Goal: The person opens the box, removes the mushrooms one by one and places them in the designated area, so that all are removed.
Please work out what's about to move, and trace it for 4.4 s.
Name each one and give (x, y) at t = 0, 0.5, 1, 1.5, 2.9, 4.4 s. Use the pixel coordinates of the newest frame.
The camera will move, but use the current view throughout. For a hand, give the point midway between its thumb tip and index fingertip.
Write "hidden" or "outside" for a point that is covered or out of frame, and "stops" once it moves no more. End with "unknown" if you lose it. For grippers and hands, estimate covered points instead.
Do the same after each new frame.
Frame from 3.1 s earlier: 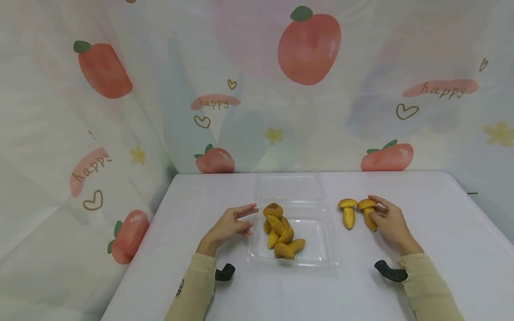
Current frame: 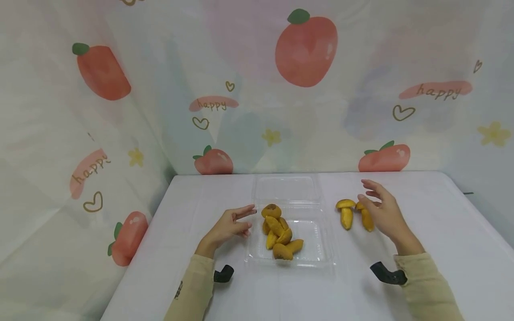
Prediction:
right hand: (368, 186) (349, 192) (335, 198) (327, 202) (294, 233) (299, 234)

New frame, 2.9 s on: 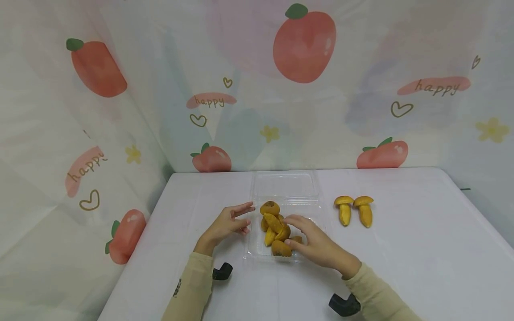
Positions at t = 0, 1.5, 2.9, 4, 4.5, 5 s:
yellow mushroom with brown cap: (283, 229) (290, 226) (310, 218) (321, 206) (341, 197) (359, 192)
right hand: (292, 230) (297, 232) (309, 217) (322, 200) (345, 188) (366, 183)

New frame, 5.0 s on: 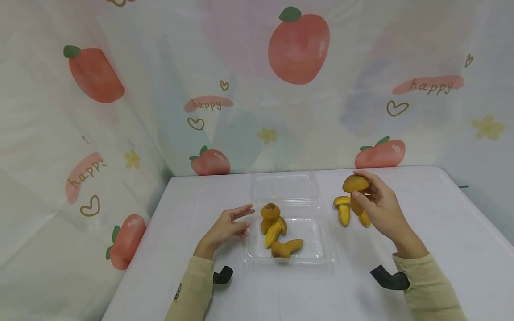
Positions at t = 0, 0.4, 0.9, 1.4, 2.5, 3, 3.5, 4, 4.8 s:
yellow mushroom with brown cap: (357, 192) (370, 190) (382, 192) (387, 196) (389, 208) (386, 209) stops
right hand: (363, 183) (376, 179) (390, 180) (394, 184) (397, 195) (394, 196) (392, 197) (394, 195) (404, 196)

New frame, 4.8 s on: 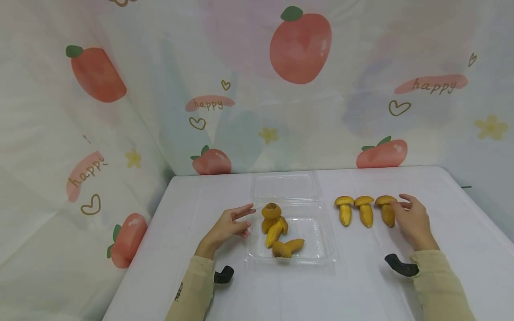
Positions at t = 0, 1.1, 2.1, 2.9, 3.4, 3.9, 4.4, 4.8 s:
right hand: (406, 197) (396, 188) (363, 187) (329, 201) (314, 211) (300, 226) (292, 237) (291, 242)

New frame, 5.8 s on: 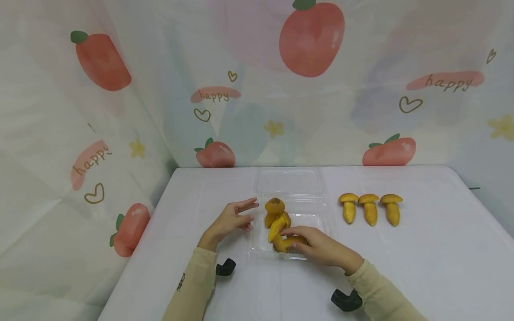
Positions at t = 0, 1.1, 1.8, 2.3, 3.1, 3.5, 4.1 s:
yellow mushroom with brown cap: (288, 243) (301, 212) (315, 205) (322, 201) (347, 201) (367, 198) (388, 194)
right hand: (294, 238) (311, 205) (320, 199) (327, 195) (351, 196) (371, 192) (393, 188)

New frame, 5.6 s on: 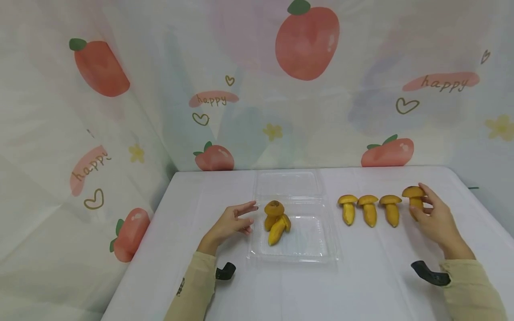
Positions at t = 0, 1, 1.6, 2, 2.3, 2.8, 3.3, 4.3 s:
right hand: (422, 193) (426, 203) (425, 202) (425, 202) (425, 201) (430, 200) (438, 195) (392, 186)

